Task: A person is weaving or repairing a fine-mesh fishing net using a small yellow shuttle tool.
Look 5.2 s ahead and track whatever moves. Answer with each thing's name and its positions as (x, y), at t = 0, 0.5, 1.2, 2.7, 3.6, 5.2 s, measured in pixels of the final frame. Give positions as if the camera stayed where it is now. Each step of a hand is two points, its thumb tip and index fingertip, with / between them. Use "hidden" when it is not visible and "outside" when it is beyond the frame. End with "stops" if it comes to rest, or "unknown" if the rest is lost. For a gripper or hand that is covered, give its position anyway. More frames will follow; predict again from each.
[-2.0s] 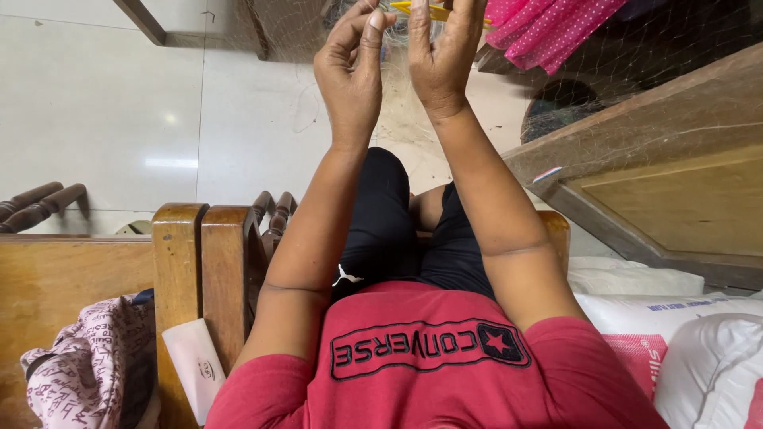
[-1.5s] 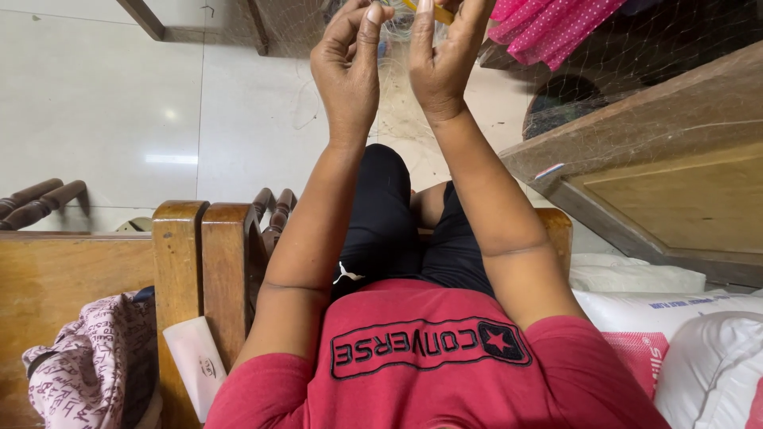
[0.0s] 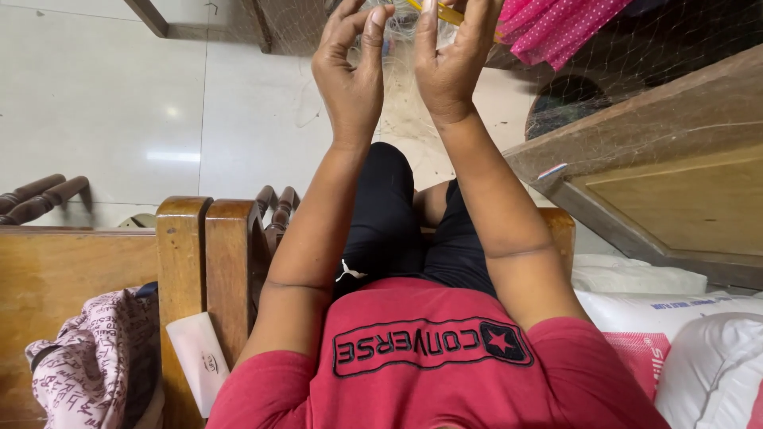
yellow netting shuttle: (446, 12) (406, 5) (483, 117) (452, 34) (435, 37) (606, 31)
fine-mesh fishing net: (393, 19) (384, 15) (400, 18) (403, 56) (381, 48) (378, 49)
left hand: (378, 17)/(391, 12) (385, 18)/(393, 10) (386, 16)/(405, 19) (382, 64)/(391, 77) (353, 49)/(367, 61) (368, 60)/(354, 40)
right hand: (433, 4)/outside (398, 8)/outside (477, 119)/(477, 114) (442, 18)/(432, 32) (416, 22)/(417, 26) outside

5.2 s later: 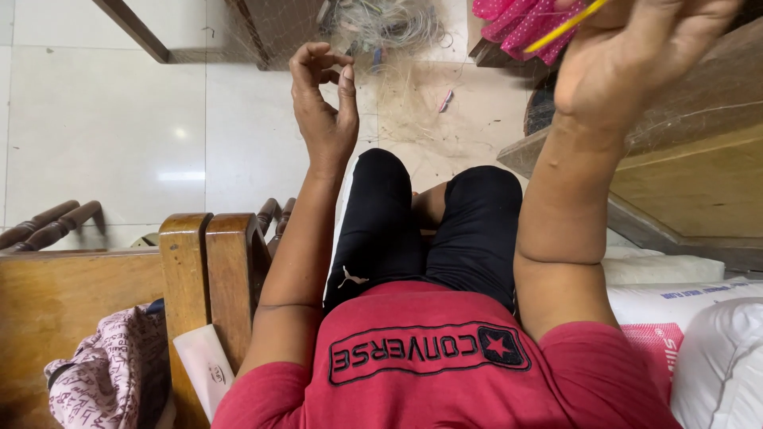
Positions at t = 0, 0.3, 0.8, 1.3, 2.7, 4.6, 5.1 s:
yellow netting shuttle: (570, 23) (420, 46) (441, 81) (442, 102) (496, 92) hidden (384, 43)
fine-mesh fishing net: (355, 57) (366, 62) (373, 56) (382, 57) (376, 61) (365, 76) (359, 78)
left hand: (347, 68)/(332, 50) (358, 79)/(343, 61) (363, 70)/(372, 59) (375, 64)/(376, 58) (371, 74)/(369, 47) (354, 94)/(369, 81) (344, 92)/(361, 89)
right hand: outside (383, 58)/(386, 34) (405, 85)/(409, 87) (405, 96)/(407, 98) (487, 107)/(452, 72) unknown

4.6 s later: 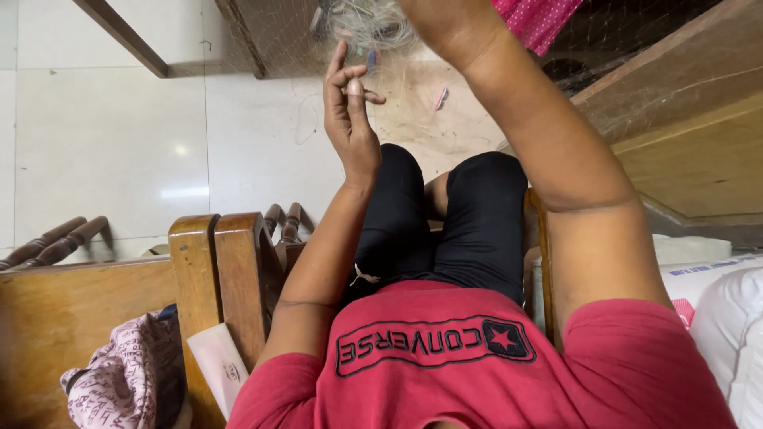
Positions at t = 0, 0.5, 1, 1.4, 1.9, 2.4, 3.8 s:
yellow netting shuttle: hidden (377, 36) (398, 146) (395, 185) (393, 210) (447, 181) (375, 22)
fine-mesh fishing net: (360, 69) (354, 71) (361, 74) (361, 71) (371, 60) (380, 53) (363, 37)
left hand: (350, 87)/(364, 74) (341, 87)/(357, 83) (348, 83)/(361, 85) (352, 79)/(351, 85) (368, 71)/(364, 58) (379, 60)/(368, 28) (354, 48)/(368, 45)

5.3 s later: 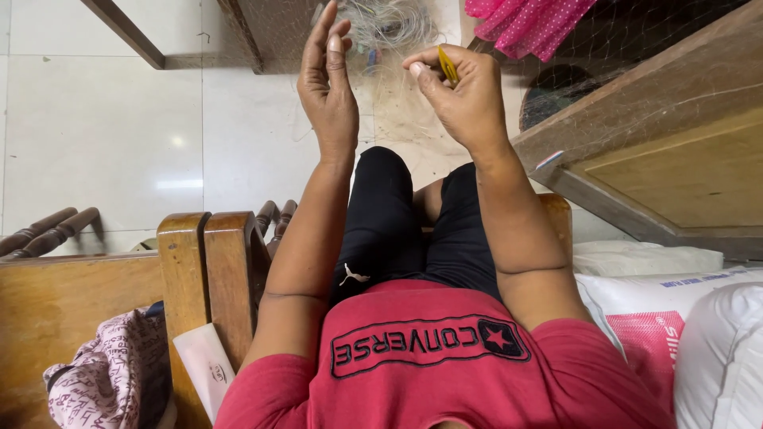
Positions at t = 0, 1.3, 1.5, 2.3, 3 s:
yellow netting shuttle: (448, 68) (481, 80) (483, 69) (412, 9) (440, 16)
fine-mesh fishing net: (355, 38) (352, 42) (361, 35) (367, 23) (363, 14)
left hand: (335, 42)/(330, 8) (335, 47)/(327, 13) (360, 37)/(357, 15) (360, 29)/(364, 24) (355, 21)/(358, 18)
right hand: (414, 67)/(403, 65) (442, 75)/(436, 78) (444, 62)/(437, 62) outside/(384, 9) (407, 21)/(395, 18)

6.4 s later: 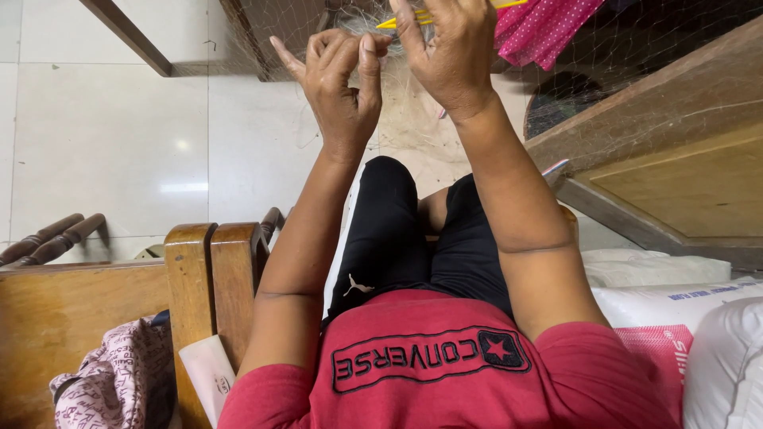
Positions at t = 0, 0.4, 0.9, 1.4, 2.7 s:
yellow netting shuttle: (444, 13) (386, 29) (514, 82) (448, 141) (513, 117)
fine-mesh fishing net: (379, 38) (364, 34) (369, 32) (388, 26) (416, 41)
left hand: (371, 42)/(390, 53) (363, 37)/(381, 47) (354, 29)/(385, 42) (393, 24)/(392, 27) (405, 44)/(425, 28)
right hand: outside/(411, 11) (370, 30)/(365, 16) (528, 60)/(520, 55) (425, 138)/(412, 136) (485, 105)/(473, 104)

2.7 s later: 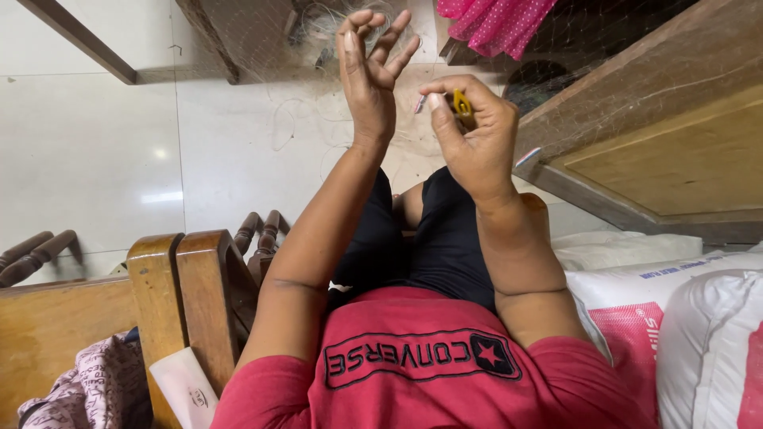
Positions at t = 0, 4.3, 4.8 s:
fine-mesh fishing net: (362, 33) (340, 99) (352, 83)
left hand: (351, 37)/(371, 20) (392, 136)/(375, 96) (370, 104)/(366, 102)

